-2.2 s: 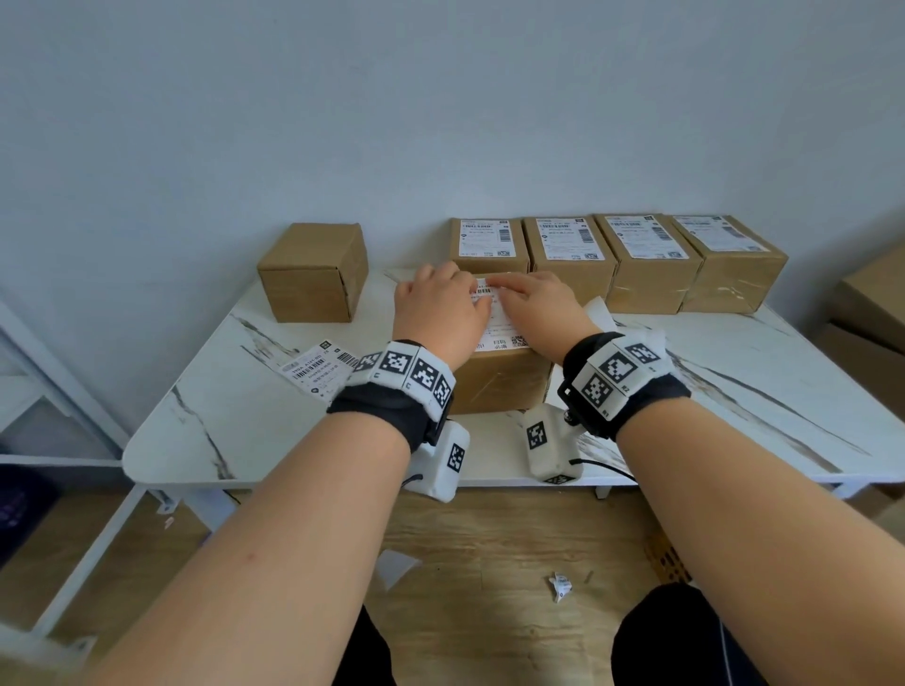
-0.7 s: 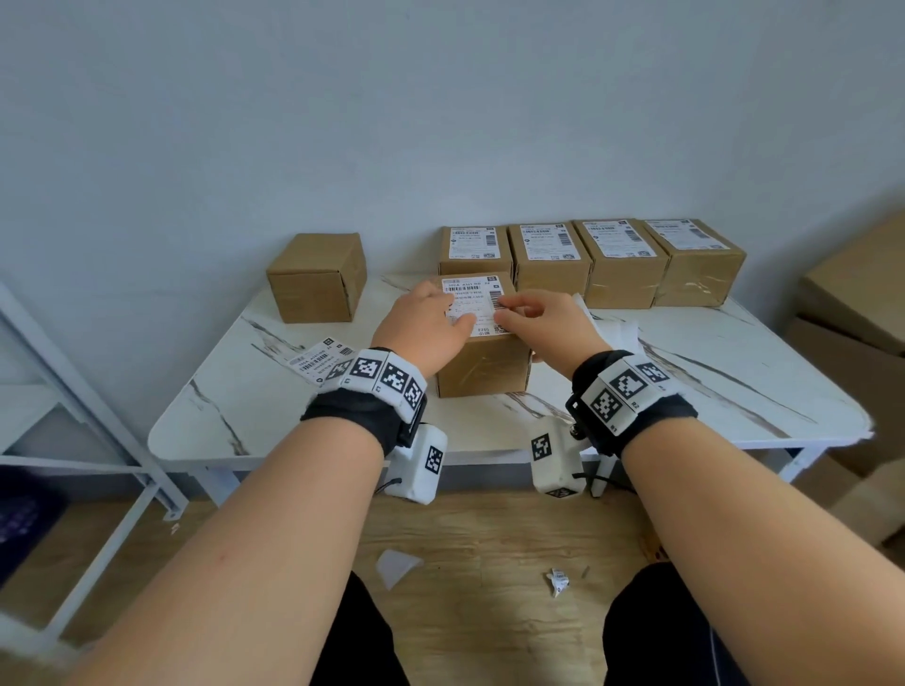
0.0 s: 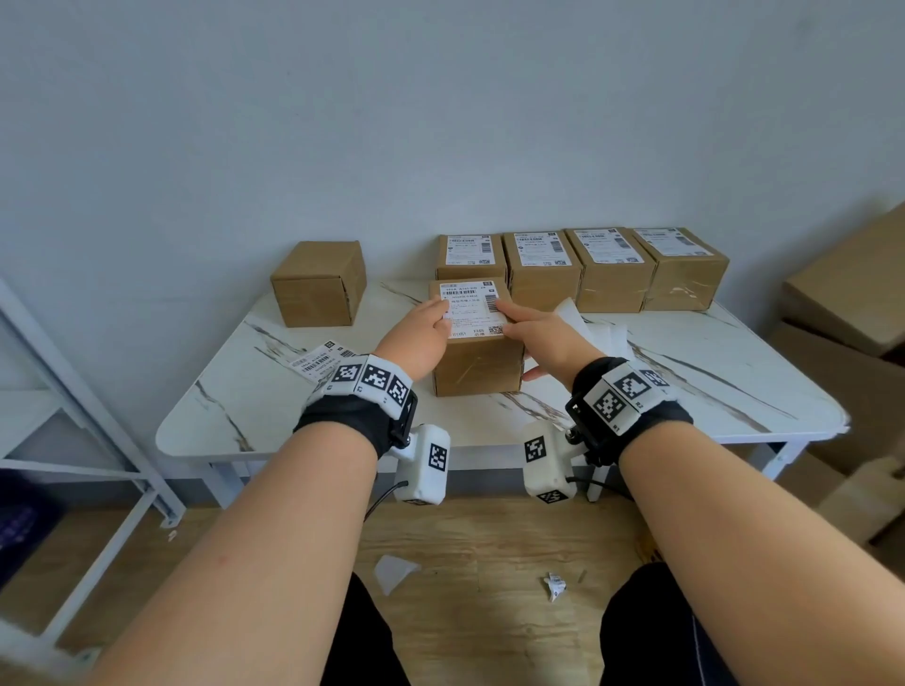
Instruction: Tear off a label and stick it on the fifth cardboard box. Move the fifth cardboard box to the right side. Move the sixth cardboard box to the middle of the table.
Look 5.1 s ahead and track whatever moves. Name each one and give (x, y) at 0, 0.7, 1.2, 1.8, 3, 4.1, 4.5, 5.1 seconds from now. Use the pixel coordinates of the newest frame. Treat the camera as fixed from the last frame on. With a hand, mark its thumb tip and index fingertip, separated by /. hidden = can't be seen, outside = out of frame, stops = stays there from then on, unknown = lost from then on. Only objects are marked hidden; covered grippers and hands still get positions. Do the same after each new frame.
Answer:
small brown cardboard box: (475, 337) (415, 331) (399, 302) (396, 271) stops
small brown cardboard box: (320, 283) (320, 283) (320, 283) (320, 283) (307, 257) (467, 338) stops
left hand: (445, 317)/(448, 298) (370, 311)/(364, 308) (366, 280)/(352, 281) (355, 266)/(361, 257) (261, 251)/(266, 274) (431, 317)/(429, 315) (329, 332)/(345, 304) (301, 387)/(312, 369)
right hand: (507, 324)/(494, 296) (431, 320)/(443, 315) (416, 305)/(428, 282) (432, 270)/(426, 262) (334, 258)/(344, 257) (480, 311)/(506, 302) (435, 279)/(437, 264) (353, 365)/(355, 376)

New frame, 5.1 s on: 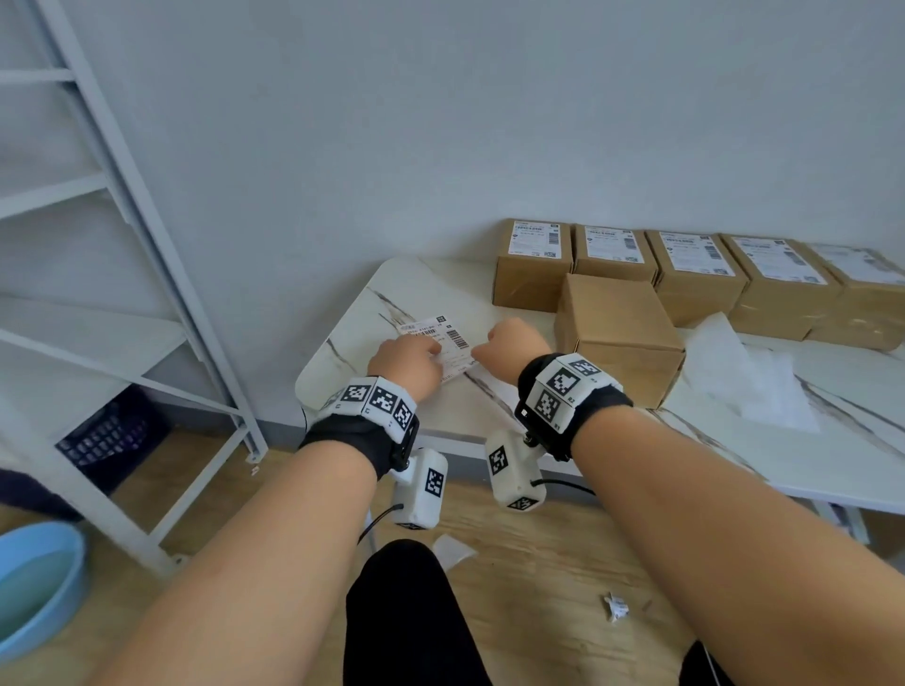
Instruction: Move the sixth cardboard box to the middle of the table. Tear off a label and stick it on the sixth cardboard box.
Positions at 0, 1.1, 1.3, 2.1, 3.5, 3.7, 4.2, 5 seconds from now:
white printed shipping label: (440, 344) (569, 280) (618, 287) (648, 310) (653, 310) stops
left hand: (431, 363)/(439, 346) (555, 290)/(576, 272) (623, 303)/(638, 291) (674, 329)/(677, 339) (696, 335)/(671, 339) (699, 336)/(671, 338) (684, 328)/(673, 347) (684, 328)/(685, 330)
right hand: (486, 349)/(486, 360) (624, 303)/(618, 310) (664, 315)/(665, 329) (697, 352)/(690, 353) (701, 358)/(707, 355) stops

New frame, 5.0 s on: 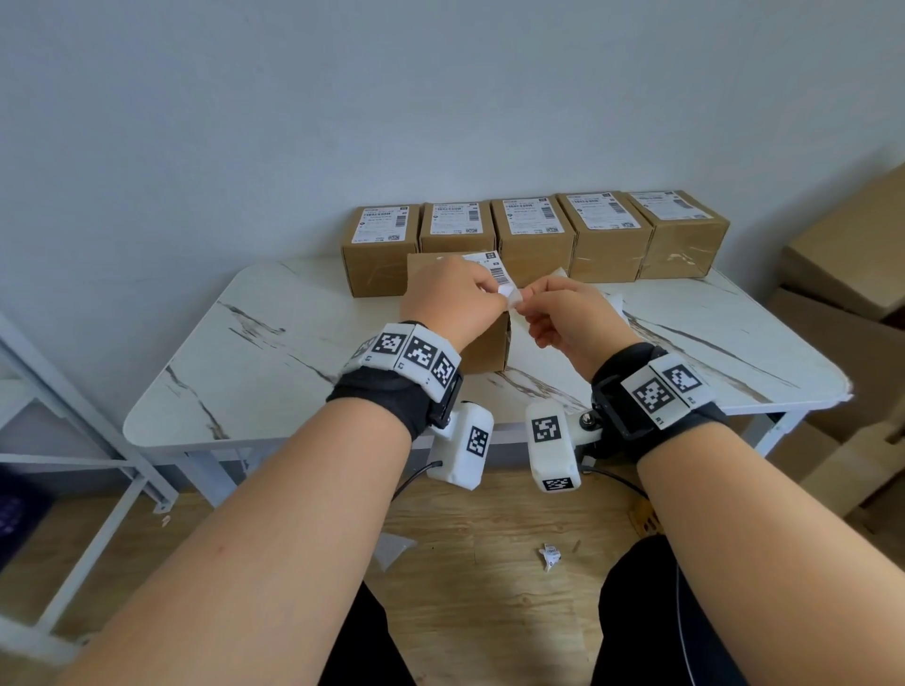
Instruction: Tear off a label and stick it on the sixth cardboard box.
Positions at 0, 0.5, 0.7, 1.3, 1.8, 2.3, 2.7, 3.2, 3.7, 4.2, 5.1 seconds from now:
white printed shipping label: (488, 274) (482, 267) (481, 264) (478, 239) (477, 218) (454, 200) (500, 258) (496, 229) (461, 231) (450, 258) (454, 259)
white label backing paper: hidden hidden (487, 276) (532, 260) (563, 280) (536, 323) (536, 323) (536, 323) (536, 323) hidden hidden
left hand: (501, 289)/(505, 291) (465, 274)/(471, 283) (466, 275)/(469, 285) (437, 235)/(443, 241) (429, 222)/(433, 230) (448, 232)/(450, 239) (485, 264)/(484, 276) (450, 241)/(451, 262) (433, 255)/(429, 287) (424, 278)/(418, 309) (430, 283)/(419, 302)
right hand: (525, 315)/(522, 309) (507, 257)/(503, 292) (500, 263)/(502, 283) (564, 279)/(559, 284) (596, 312)/(605, 322) (533, 249)/(538, 273) (514, 245)/(519, 269) (525, 245)/(523, 260) (482, 261)/(495, 261) (475, 288)/(483, 274) (477, 290)/(486, 276)

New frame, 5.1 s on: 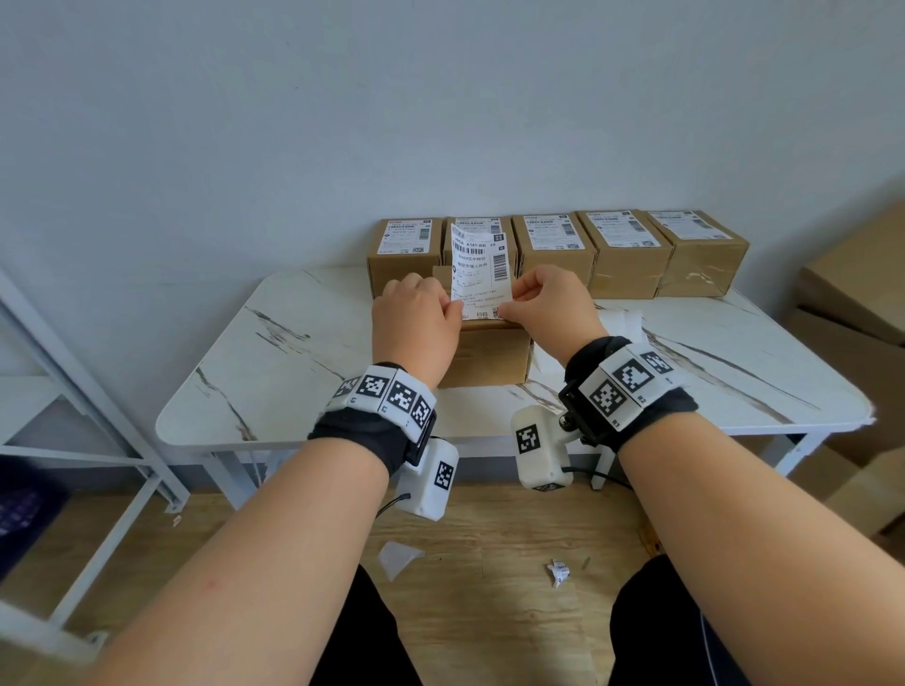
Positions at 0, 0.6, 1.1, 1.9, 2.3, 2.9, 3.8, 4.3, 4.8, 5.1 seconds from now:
white printed shipping label: (481, 273) (475, 288) (474, 288) (476, 288) (477, 288) (474, 293) stops
left hand: (457, 295)/(445, 313) (456, 295)/(440, 285) (452, 296)/(457, 306) (478, 303)/(459, 308) (454, 297)/(479, 296) (469, 298)/(476, 291) (458, 284)/(474, 264) (455, 275)/(439, 259) (441, 261)/(455, 273) (439, 271)/(443, 275)
right hand: (502, 303)/(511, 290) (519, 305)/(504, 299) (489, 308)/(497, 313) (513, 312)/(501, 304) (522, 306)/(494, 305) (500, 283)/(477, 282) (501, 279)/(482, 260) stops

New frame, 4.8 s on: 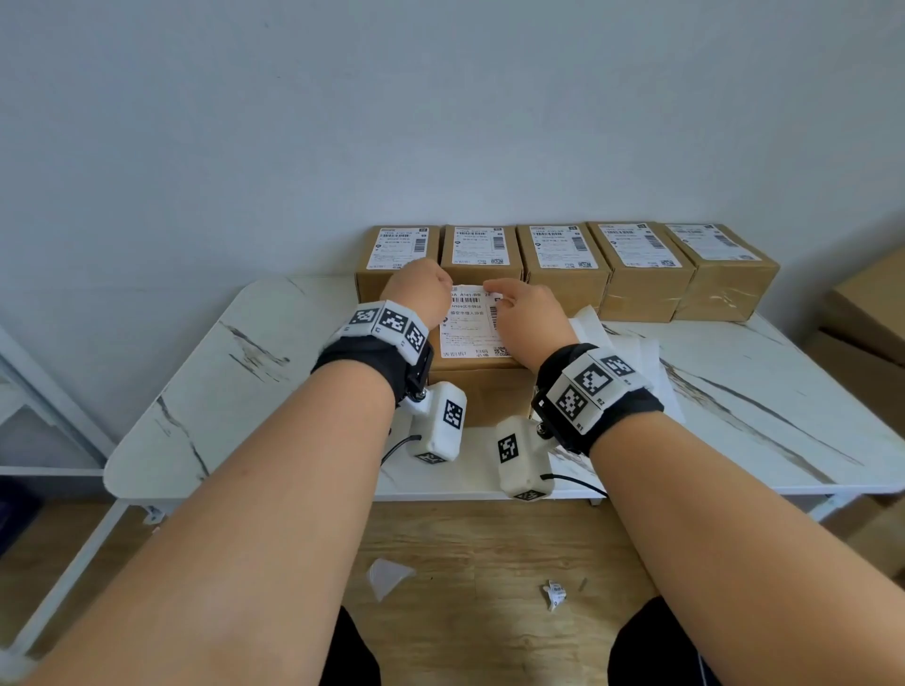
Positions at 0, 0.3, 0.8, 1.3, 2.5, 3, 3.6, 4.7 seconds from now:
left hand: (438, 281)/(452, 295) (435, 291)/(439, 295) (434, 279)/(444, 297) (435, 269)/(441, 279) (450, 296)/(465, 282) (446, 300)/(456, 276) (436, 315)/(451, 276) (443, 326)/(433, 304)
right hand: (508, 298)/(485, 279) (507, 298)/(485, 280) (505, 296)/(485, 278) (503, 299)/(482, 275) (511, 304)/(473, 287) (508, 316)/(487, 277) (508, 314)/(491, 278) (501, 330)/(501, 306)

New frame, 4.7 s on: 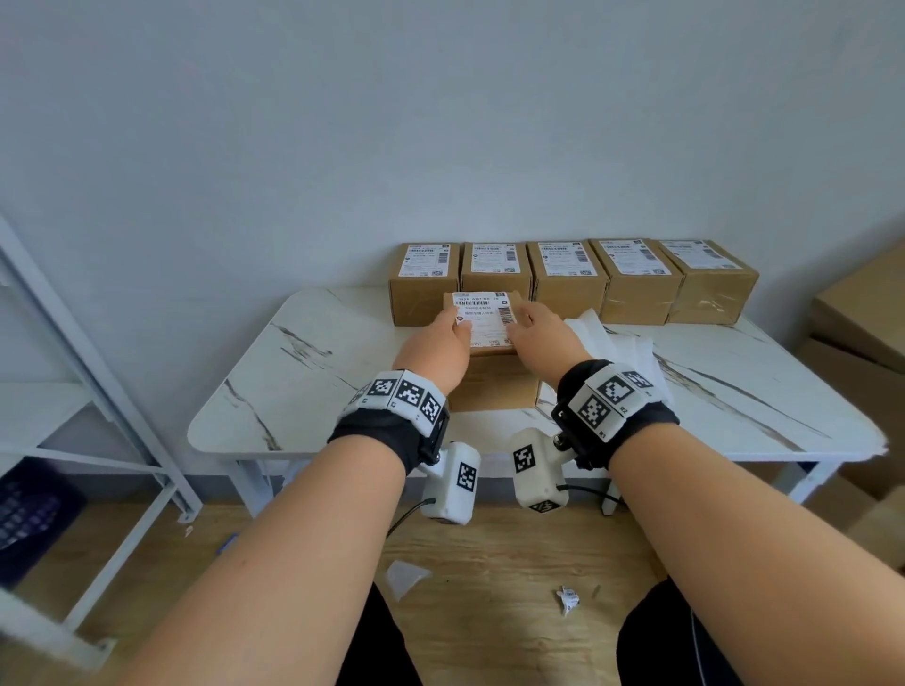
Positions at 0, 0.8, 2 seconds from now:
small brown cardboard box: (489, 351) (338, 329) (358, 279)
white printed shipping label: (484, 318) (323, 297) (351, 254)
left hand: (465, 316)/(457, 301) (282, 306)/(288, 307) (320, 280)/(331, 267)
right hand: (513, 320)/(513, 303) (334, 336)/(354, 300) (387, 278)/(374, 272)

